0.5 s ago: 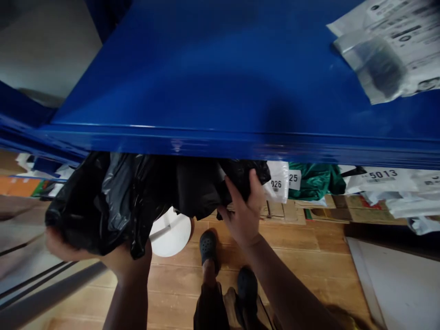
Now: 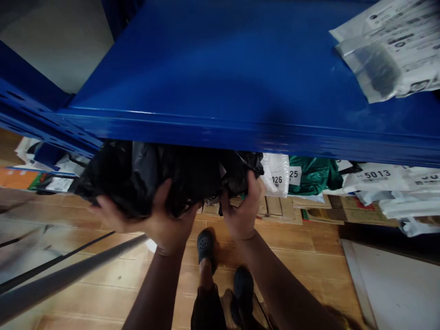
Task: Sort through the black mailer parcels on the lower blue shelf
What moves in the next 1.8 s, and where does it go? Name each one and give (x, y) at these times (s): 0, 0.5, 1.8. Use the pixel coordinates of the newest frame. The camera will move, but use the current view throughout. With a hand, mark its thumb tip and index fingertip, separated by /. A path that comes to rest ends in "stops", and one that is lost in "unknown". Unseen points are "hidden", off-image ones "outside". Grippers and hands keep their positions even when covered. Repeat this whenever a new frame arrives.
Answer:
black mailer parcel: (239, 172) (212, 177) (208, 176)
right hand: (227, 188)/(249, 169) (182, 212)/(201, 181) (198, 204)/(210, 190)

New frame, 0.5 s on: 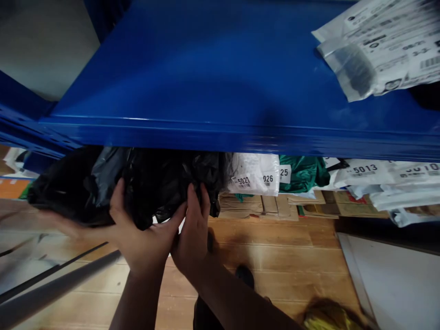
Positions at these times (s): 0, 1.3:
left hand: (185, 202)/(120, 179) (180, 192)/(169, 183)
right hand: (176, 216)/(193, 184) (192, 207)/(202, 192)

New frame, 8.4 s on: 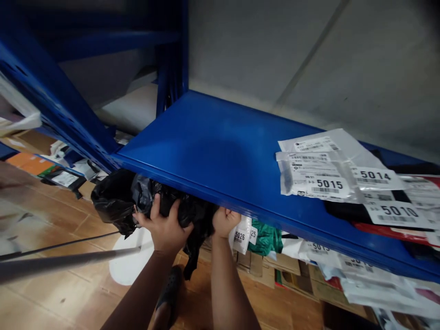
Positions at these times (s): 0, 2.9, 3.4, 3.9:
bunch of black and gray mailer parcels: (144, 202) (138, 190) stops
black mailer parcel: (199, 229) hidden (186, 246) (188, 224)
white mailer parcel with black lettering: hidden (249, 230) (224, 222) hidden
right hand: (225, 195)/(222, 208) (249, 254)/(237, 231) (205, 229)/(221, 207) (202, 200)/(202, 197)

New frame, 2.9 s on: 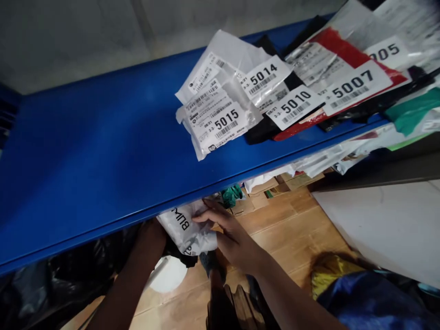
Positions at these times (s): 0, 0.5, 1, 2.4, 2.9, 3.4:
black mailer parcel: hidden (175, 256) (154, 247) hidden hidden (135, 236)
white mailer parcel with black lettering: (187, 227) (174, 228) hidden (174, 219) stops
right hand: (215, 232)/(193, 222) (172, 239)/(176, 205) (161, 208)/(162, 203) (202, 205)/(216, 195) (208, 187)/(217, 178) (172, 255)/(156, 235)

